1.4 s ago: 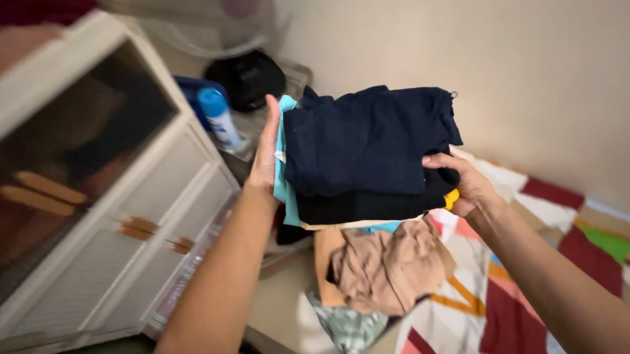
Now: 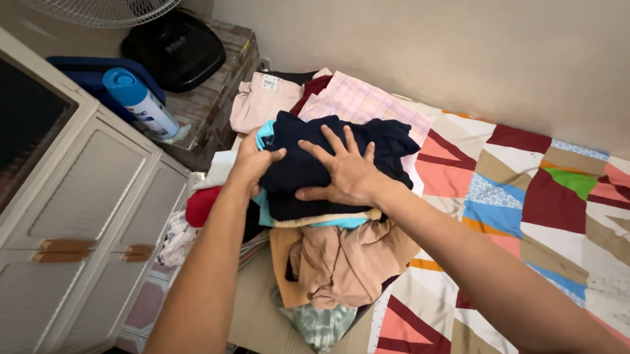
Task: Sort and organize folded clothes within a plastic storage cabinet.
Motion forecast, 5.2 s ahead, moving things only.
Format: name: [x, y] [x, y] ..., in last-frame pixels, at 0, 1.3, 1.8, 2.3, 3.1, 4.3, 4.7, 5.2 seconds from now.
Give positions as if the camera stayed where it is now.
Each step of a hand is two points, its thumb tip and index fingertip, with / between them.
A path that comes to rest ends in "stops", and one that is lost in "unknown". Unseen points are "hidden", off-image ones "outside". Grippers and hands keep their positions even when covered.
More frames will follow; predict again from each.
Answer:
navy T-shirt: [340, 152] [319, 164] [317, 172] [317, 163] [304, 175] hidden hidden hidden
stack of black, cream and turquoise clothes: [330, 202] [319, 211] [319, 221] [318, 212] [308, 225] hidden hidden hidden
left hand: [286, 152]/[280, 130] [295, 177]/[295, 152] [274, 190]/[280, 168] [280, 206]/[287, 185] [274, 215]/[277, 185] outside outside outside
right hand: [300, 202]/[300, 143] [319, 212]/[306, 150] [316, 206]/[312, 173] [324, 190]/[302, 167] [305, 207]/[293, 181] outside outside outside

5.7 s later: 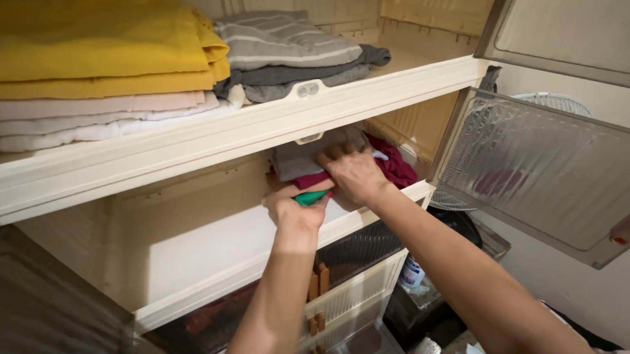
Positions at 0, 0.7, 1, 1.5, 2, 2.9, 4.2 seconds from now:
stack of gray, maroon and peach clothes: [325, 165] [289, 187] [312, 191] [404, 219] [539, 303] outside outside
left hand: [282, 184]/[295, 170] [288, 169]/[318, 148] [288, 168]/[327, 148] [372, 211]/[402, 193] [483, 293]/[547, 289] outside outside
right hand: [333, 190]/[317, 154] [313, 215]/[301, 159] [326, 163]/[337, 144] [464, 188]/[467, 166] [614, 288]/[600, 239] outside outside

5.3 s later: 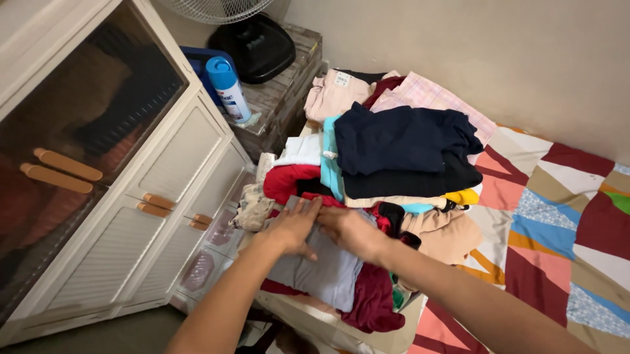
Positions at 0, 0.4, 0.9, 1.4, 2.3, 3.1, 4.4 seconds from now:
navy T-shirt: [404, 138] [404, 138] [415, 117] [398, 110] [391, 122] [399, 103] [368, 112]
stack of gray, maroon and peach clothes: [325, 264] [328, 201] stops
left hand: [312, 261]/[317, 197] [327, 191]/[322, 183] [347, 131]/[345, 131] [355, 110]/[356, 104] [372, 146]/[373, 127] [311, 46]/[309, 53] [293, 104]/[309, 76]
right hand: [326, 236]/[316, 222] [360, 191]/[352, 175] [382, 154]/[375, 129] [378, 139]/[383, 119] [379, 167]/[388, 154] [413, 56]/[403, 57] [414, 65]/[401, 65]

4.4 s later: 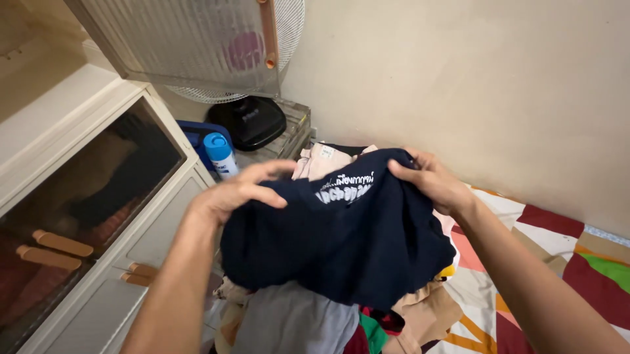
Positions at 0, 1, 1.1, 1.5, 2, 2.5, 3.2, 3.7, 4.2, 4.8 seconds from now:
navy T-shirt: [340, 231] [328, 225] [333, 227] [328, 228] [333, 210] [332, 186] [362, 175] [369, 169] [383, 153] [392, 107]
left hand: [278, 200]/[294, 172] [295, 169]/[301, 180] [306, 161]/[314, 171] [328, 149]/[339, 147] [317, 185]/[321, 159] [328, 139]/[334, 106] [282, 230]/[301, 202] [315, 267]/[312, 279] [322, 255]/[345, 293] [310, 233]/[353, 248]
right hand: [389, 166]/[378, 164] [371, 153]/[389, 145] [354, 162]/[368, 152] [334, 173]/[327, 146] [350, 166]/[330, 138] [344, 132]/[337, 103] [467, 57]/[440, 57] [429, 36]/[408, 39] outside/[417, 7] outside

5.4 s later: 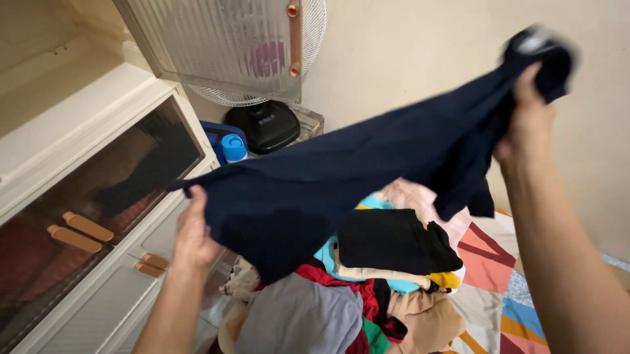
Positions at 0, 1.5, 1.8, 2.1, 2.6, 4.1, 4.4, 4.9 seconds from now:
navy T-shirt: [364, 162] [331, 180] [349, 192] [356, 201] [361, 172] [373, 247] [370, 268] [368, 262]
left hand: [199, 186]/[220, 192] [282, 100]/[333, 99] [277, 108]/[321, 122] [324, 158]/[312, 156] [303, 108]/[319, 108] [311, 174]/[308, 148] [315, 227]/[304, 209] [331, 266]/[321, 280]
right hand: [533, 64]/[514, 63] [372, 188]/[369, 187] [406, 143]/[388, 140] [408, 155]/[415, 162] [423, 126]/[427, 71] [413, 173]/[403, 145] [386, 208]/[395, 181] [381, 246]/[400, 252]

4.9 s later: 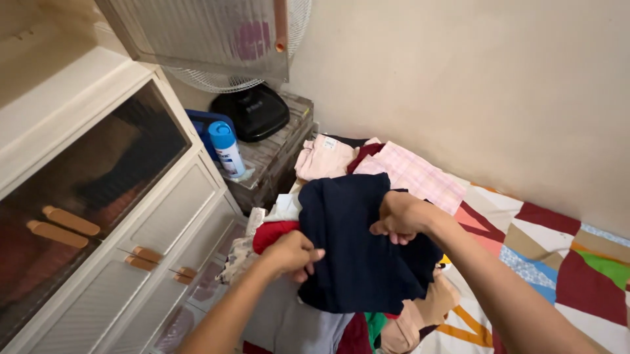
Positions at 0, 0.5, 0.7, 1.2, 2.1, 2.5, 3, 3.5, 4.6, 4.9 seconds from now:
navy T-shirt: [359, 246] [356, 247] [359, 251] [357, 250] [352, 205] [344, 171] [343, 153] [359, 169] [360, 194] [356, 204]
left hand: [322, 253]/[313, 267] [278, 285]/[272, 287] [288, 237]/[279, 247] [314, 185]/[304, 192] [302, 163]/[334, 167] [293, 122]/[330, 119] [292, 104]/[332, 101] [315, 127]/[329, 123] [317, 184]/[320, 185] [307, 191]/[305, 196]
right hand: [371, 229]/[391, 235] [404, 226]/[418, 227] [383, 195]/[401, 195] [371, 186]/[380, 183] [394, 123]/[392, 122] [405, 130]/[389, 154] [441, 112]/[391, 146] [391, 129]/[383, 121] [393, 179]/[386, 188] [395, 182]/[405, 190]

